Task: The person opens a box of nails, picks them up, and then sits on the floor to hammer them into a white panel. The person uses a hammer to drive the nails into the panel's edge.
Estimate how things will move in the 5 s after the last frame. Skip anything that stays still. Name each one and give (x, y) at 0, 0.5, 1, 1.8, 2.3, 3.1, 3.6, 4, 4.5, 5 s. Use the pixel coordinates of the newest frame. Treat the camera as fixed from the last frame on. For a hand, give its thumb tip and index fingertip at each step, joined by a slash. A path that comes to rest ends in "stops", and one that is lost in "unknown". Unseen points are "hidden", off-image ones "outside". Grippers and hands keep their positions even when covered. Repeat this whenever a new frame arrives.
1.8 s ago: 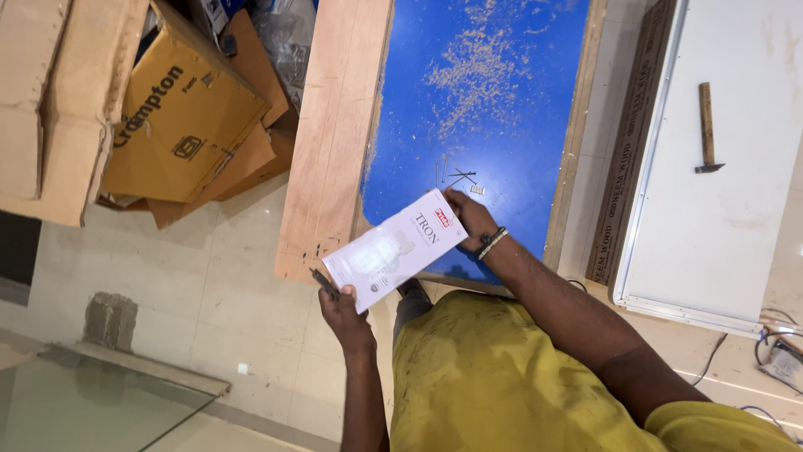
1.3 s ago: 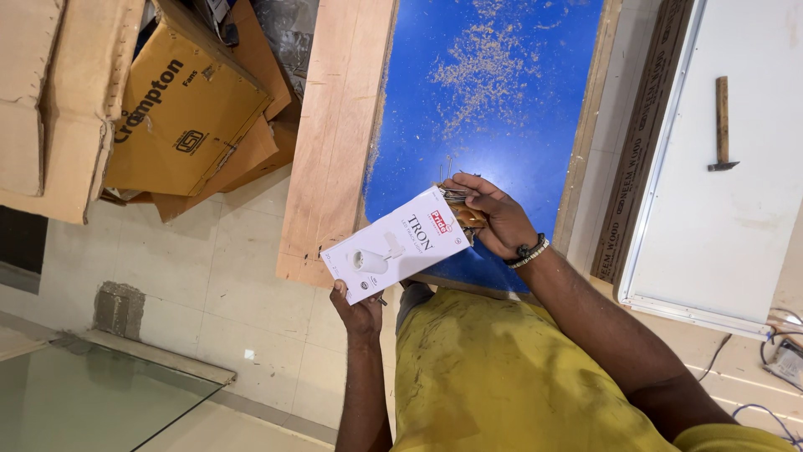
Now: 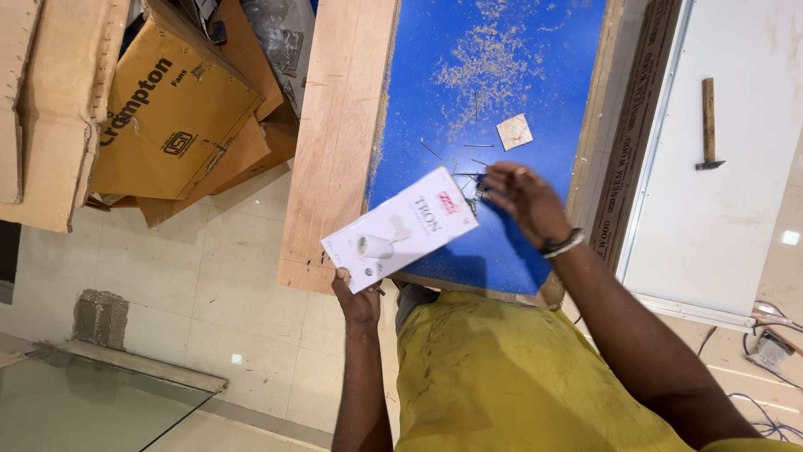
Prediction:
white TRON cardboard box: (400, 230) (417, 245) (412, 240) (414, 233) (405, 222) (428, 238) (437, 230) (596, 161) outside (526, 13)
dark flat drill bit: hidden (329, 268) hidden hidden hidden hidden hidden (450, 226) (449, 191) hidden
left hand: (335, 265)/(356, 245) (361, 274)/(352, 265) (326, 271)/(351, 252) (342, 261)/(368, 242) (347, 255)/(374, 235) (371, 245)/(393, 221) (375, 261)/(407, 243) (455, 233)/(457, 230) (433, 204)/(437, 187) (414, 191)/(416, 177)
right hand: (519, 169)/(500, 169) (471, 192)/(454, 194) (491, 188)/(469, 182) (491, 177)/(476, 177) (542, 107)/(504, 117) (542, 260)/(511, 200) (476, 276)/(466, 211) (559, 200)/(559, 173) (522, 45)/(584, 1) (540, 108)/(579, 77)

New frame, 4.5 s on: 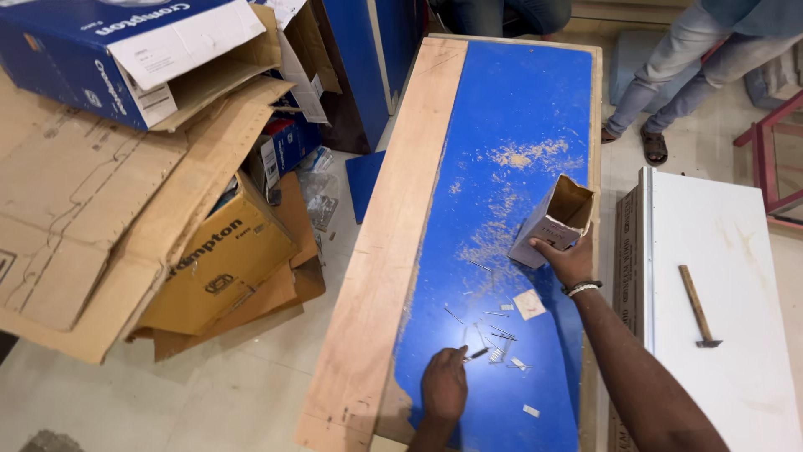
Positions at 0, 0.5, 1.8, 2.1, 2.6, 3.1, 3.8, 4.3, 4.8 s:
left hand: (460, 366)/(464, 350) (444, 352)/(446, 339) outside/(588, 448) outside/(524, 436) outside outside (497, 348)/(501, 323) (497, 342)/(492, 335) (481, 344)/(482, 342)
right hand: (532, 242)/(575, 218) (551, 289)/(579, 267) (553, 409)/(544, 405) (723, 359)/(722, 356) (769, 312)/(734, 313) outside (541, 428)/(536, 431) (557, 428)/(548, 423) (553, 434)/(546, 428)

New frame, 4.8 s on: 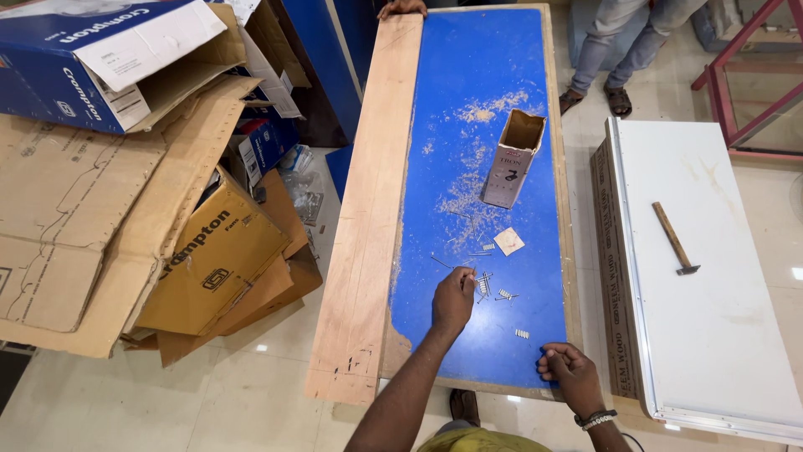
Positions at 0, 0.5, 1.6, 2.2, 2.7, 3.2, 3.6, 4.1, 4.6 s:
bunch of steel nails: (477, 280) (454, 278) (454, 278) (454, 278) (447, 286) (449, 296) (435, 315) (435, 270) (447, 277)
left hand: (471, 277)/(472, 276) (466, 317)/(466, 312) (451, 289)/(440, 275) (444, 295)/(435, 281) (436, 284)/(451, 296) (442, 294)/(453, 307) (428, 292)/(433, 308) (436, 262)/(433, 248) (437, 264)/(433, 266)
right hand: (550, 352)/(543, 350) (547, 352)/(540, 351) (499, 303)/(504, 290) (484, 282)/(487, 279) (443, 303)/(446, 299) (439, 304)/(441, 296) (458, 305)/(461, 290) (444, 285)/(454, 278) (455, 282)/(460, 283)

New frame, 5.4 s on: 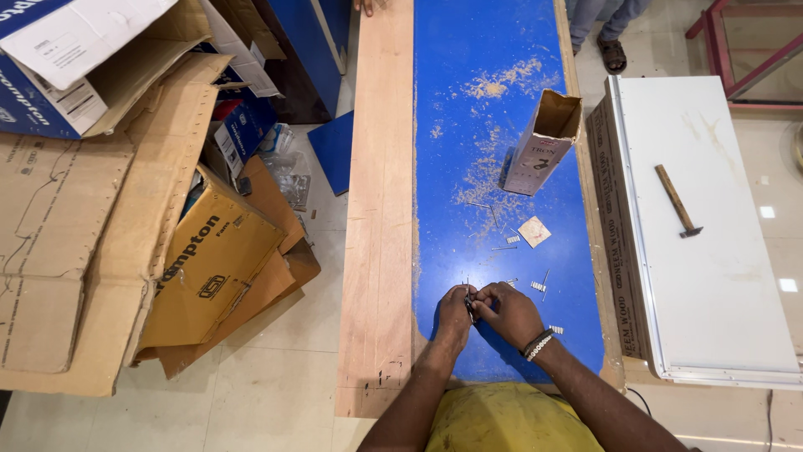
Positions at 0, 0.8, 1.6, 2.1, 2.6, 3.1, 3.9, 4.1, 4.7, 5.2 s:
bunch of steel nails: (469, 303) (480, 302) (475, 304) (483, 305) (492, 302) (478, 303) (483, 321) (483, 322) (502, 314) (501, 302)
left hand: (465, 292)/(474, 292) (470, 286)/(486, 302) (460, 272)/(474, 284) (467, 272)/(486, 284) (485, 283)/(493, 284) (470, 287)/(475, 280) (471, 280)/(496, 296) (474, 279)/(495, 297) (501, 288)/(496, 292) (502, 295)/(502, 296)
right hand: (477, 305)/(482, 301) (480, 306)/(477, 291) (483, 318)/(479, 320) (485, 316)/(483, 327) (492, 313)/(497, 326) (489, 328)/(498, 316) (485, 346)/(475, 305) (488, 347)/(479, 304) (495, 322)/(490, 312) (510, 299)/(508, 306)

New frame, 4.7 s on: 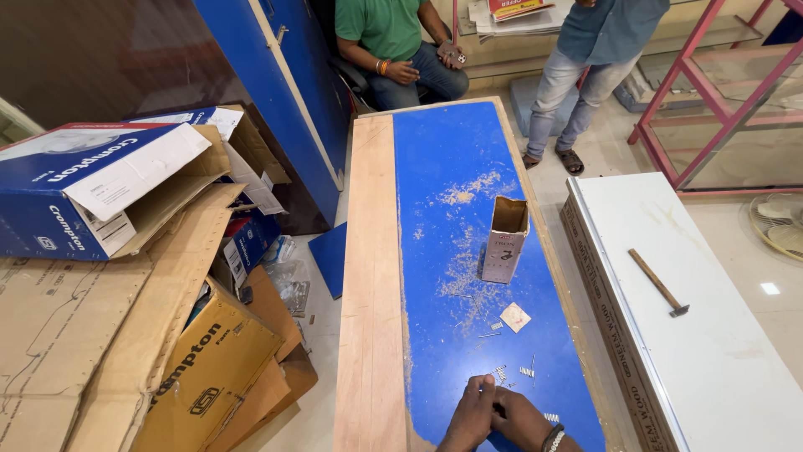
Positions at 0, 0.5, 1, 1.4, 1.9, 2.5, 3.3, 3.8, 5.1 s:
bunch of steel nails: (494, 404) (491, 391) (480, 382) (457, 382) (453, 389) (443, 359) (446, 369) (452, 374) (530, 433)
left hand: (488, 376)/(487, 382) (489, 382)/(491, 384) (479, 367)/(485, 371) (457, 366)/(461, 372) (446, 371)/(450, 364) (437, 352)/(448, 354) (450, 357)/(455, 359) (450, 363)/(460, 366) (538, 424)/(537, 436)
right hand: (487, 413)/(482, 402) (499, 387)/(499, 395) (487, 375)/(478, 382) (493, 366)/(493, 363) (478, 314)/(484, 304) (447, 355)/(453, 355) (470, 311)/(470, 298) (451, 312)/(455, 302) (545, 442)/(546, 435)

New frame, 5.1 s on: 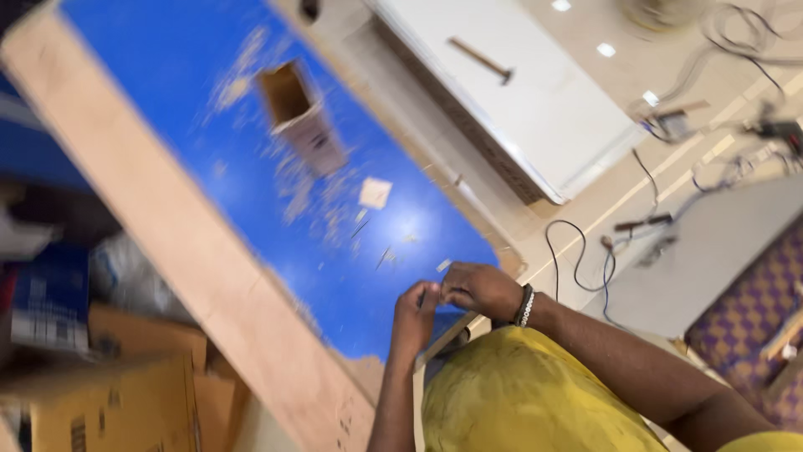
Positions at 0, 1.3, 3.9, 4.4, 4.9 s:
wooden-handled hammer: (482, 60) (482, 60) hidden hidden (580, 61)
left hand: (435, 286)/(440, 293) (730, 144)/(730, 151) (603, 162)/(602, 170) stops
right hand: (447, 298)/(446, 291) outside unknown

